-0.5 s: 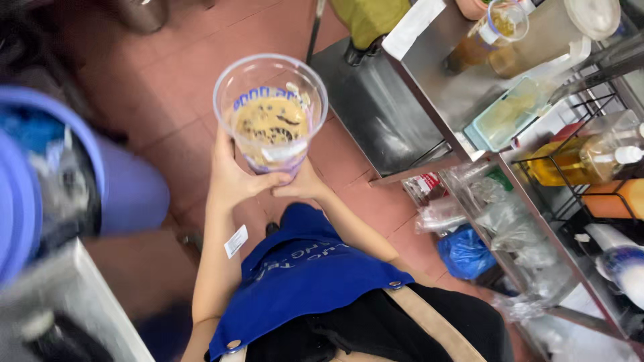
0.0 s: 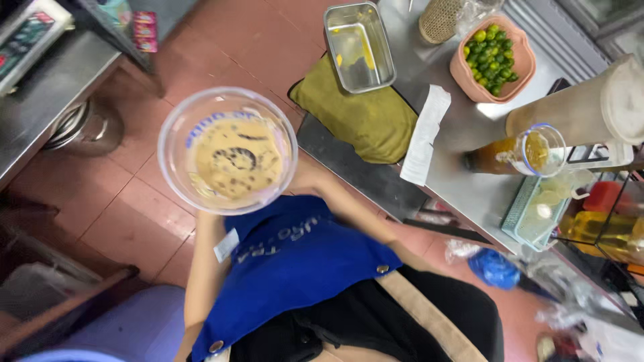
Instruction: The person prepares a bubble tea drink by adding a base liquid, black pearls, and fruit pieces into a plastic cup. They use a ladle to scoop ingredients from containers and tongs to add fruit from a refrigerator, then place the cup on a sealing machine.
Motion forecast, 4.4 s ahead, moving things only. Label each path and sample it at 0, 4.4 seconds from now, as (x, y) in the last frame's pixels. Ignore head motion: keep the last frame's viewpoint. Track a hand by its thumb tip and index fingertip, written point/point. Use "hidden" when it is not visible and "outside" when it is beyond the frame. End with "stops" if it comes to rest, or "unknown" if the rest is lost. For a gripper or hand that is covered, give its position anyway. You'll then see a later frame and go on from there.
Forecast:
clear plastic cup of milk tea: (231, 156) outside
left hand: (252, 195)/(221, 138) outside
right hand: (250, 192)/(238, 136) outside

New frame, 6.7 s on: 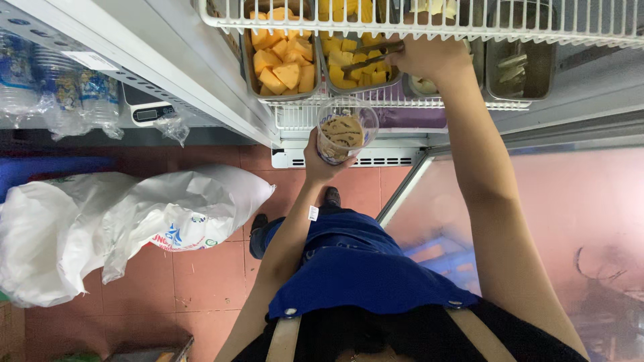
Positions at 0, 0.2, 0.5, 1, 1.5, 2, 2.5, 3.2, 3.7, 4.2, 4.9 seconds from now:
clear plastic cup of milk tea: (343, 134) (343, 134) (341, 134) (343, 134) (344, 133) (349, 140) (347, 142) (344, 134) (309, 141) (307, 142) (304, 136)
metal tongs: (374, 55) (373, 53) (393, 90) (359, 76) (387, 67) (437, 118) (385, 51) (373, 79) (336, 43) (317, 51) (337, 45)
left hand: (358, 156)/(333, 118) (357, 157)/(333, 119) (355, 155)/(329, 119) (357, 157)/(332, 120) (357, 157)/(333, 120) (363, 162)/(338, 126) (364, 164)/(336, 129) (362, 156)/(334, 123) (332, 157)/(297, 131) (331, 158)/(295, 130) (328, 151)/(294, 127)
right hand: (386, 60)/(390, 41) (382, 52)/(391, 36) (402, 97)/(402, 76) (359, 81)/(375, 69) (402, 74)/(405, 71) (440, 130)/(447, 118) (385, 60)/(390, 42) (384, 95)/(386, 70) (348, 51)/(352, 28) (326, 56)/(337, 43) (353, 56)/(356, 39)

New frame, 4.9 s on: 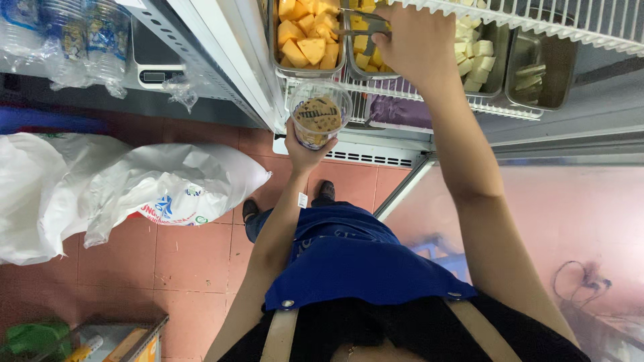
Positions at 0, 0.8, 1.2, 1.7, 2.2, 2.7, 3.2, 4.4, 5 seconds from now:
metal tongs: (366, 23) (366, 79) (366, 108) (362, 34) (356, 32) (367, 32) (337, 47) (355, 21) (367, 48)
orange fruit chunk: hidden hidden (320, 109) (320, 137) (316, 139) (318, 134) (316, 135) (311, 136) (310, 133)
left hand: (340, 134)/(309, 104) (342, 139)/(308, 106) (341, 134)/(307, 99) (340, 142)/(304, 107) (337, 144)/(299, 108) (337, 140)/(301, 106) (337, 141)/(300, 108) (332, 141)/(293, 108) (331, 140)/(294, 108)

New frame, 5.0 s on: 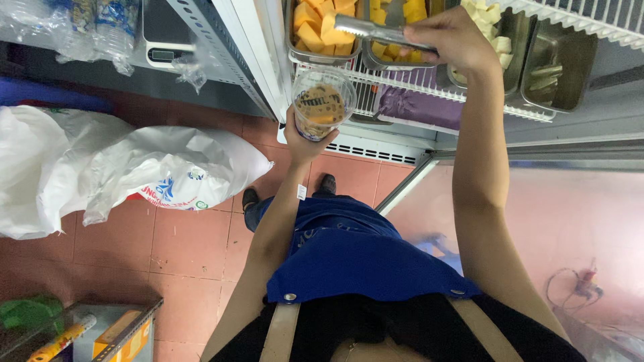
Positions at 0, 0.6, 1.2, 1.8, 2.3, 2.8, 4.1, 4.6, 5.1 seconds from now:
clear plastic cup of milk tea: (321, 105) (332, 128) (325, 117) (317, 120) (313, 118) (314, 118) (347, 145) (320, 120) (289, 129)
metal tongs: (384, 34) (401, 30) (422, 31) (387, 18) (371, 20) (346, 13) (503, 70) (460, 67) (399, 8)
orange fruit chunk: (320, 120) (328, 135) (324, 133) (317, 136) (313, 133) (314, 133) (340, 159) (319, 136) (290, 145)
left hand: (341, 128)/(306, 93) (324, 120)/(302, 99) (345, 143)/(307, 105) (341, 143)/(300, 107) (336, 140)/(298, 107) (336, 141)/(300, 109) (313, 126)/(313, 110) (319, 131)/(306, 107) (311, 141)/(283, 108)
right hand: (408, 30)/(402, 31) (422, 36)/(415, 29) (435, 31)/(425, 27) (391, 29)/(401, 14) (394, 25)/(403, 14) (350, 25)/(358, 17) (519, 107)/(525, 79) (478, 99)/(482, 74) (399, 26)/(413, 17)

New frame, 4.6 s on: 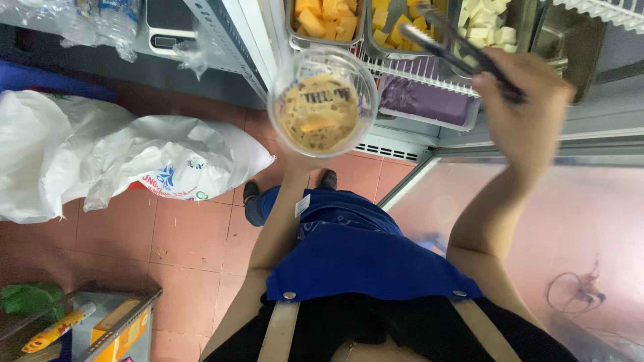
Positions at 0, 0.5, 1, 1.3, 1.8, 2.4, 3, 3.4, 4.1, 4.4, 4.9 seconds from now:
clear plastic cup of milk tea: (320, 108) (289, 115) (236, 99) (195, 89) (10, 112) outside outside outside outside outside outside
metal tongs: (463, 52) outside (412, 14) hidden hidden hidden hidden hidden hidden hidden hidden
glass refrigerator door: (543, 247) (543, 247) (543, 247) (413, 269) (393, 258) hidden hidden hidden hidden hidden hidden
orange fruit chunk: (319, 125) (289, 131) (236, 117) (178, 114) (106, 251) outside outside outside outside outside outside
left hand: (319, 119)/(307, 95) (310, 128)/(283, 93) (266, 127)/(232, 77) (195, 149)/(169, 72) (27, 194)/(13, 104) outside outside outside outside outside outside
right hand: (481, 86)/(486, 59) (403, 13)/(418, 4) (426, 51)/(458, 36) (339, 166)/(363, 167) (236, 220)/(251, 216) outside outside outside outside outside outside

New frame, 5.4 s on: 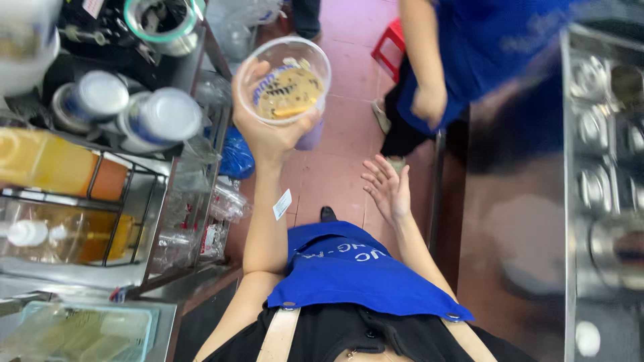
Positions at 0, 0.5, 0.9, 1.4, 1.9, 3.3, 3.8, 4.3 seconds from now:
clear plastic cup of milk tea: (289, 93) outside (136, 19) outside stops
small white label sticker: (282, 204) (282, 204) (282, 204) (282, 204) (282, 204) (215, 57) outside outside
orange fruit chunk: (293, 110) outside hidden hidden hidden hidden hidden hidden
left hand: (311, 111)/(251, 60) outside (163, 14)/(92, 10) (142, 2)/(65, 23) outside outside/(57, 10) unknown
right hand: (405, 164)/(372, 155) (256, 37)/(237, 53) (191, 24)/(169, 47) (191, 41)/(171, 71) (230, 31)/(229, 63) (202, 22)/(197, 19) outside outside

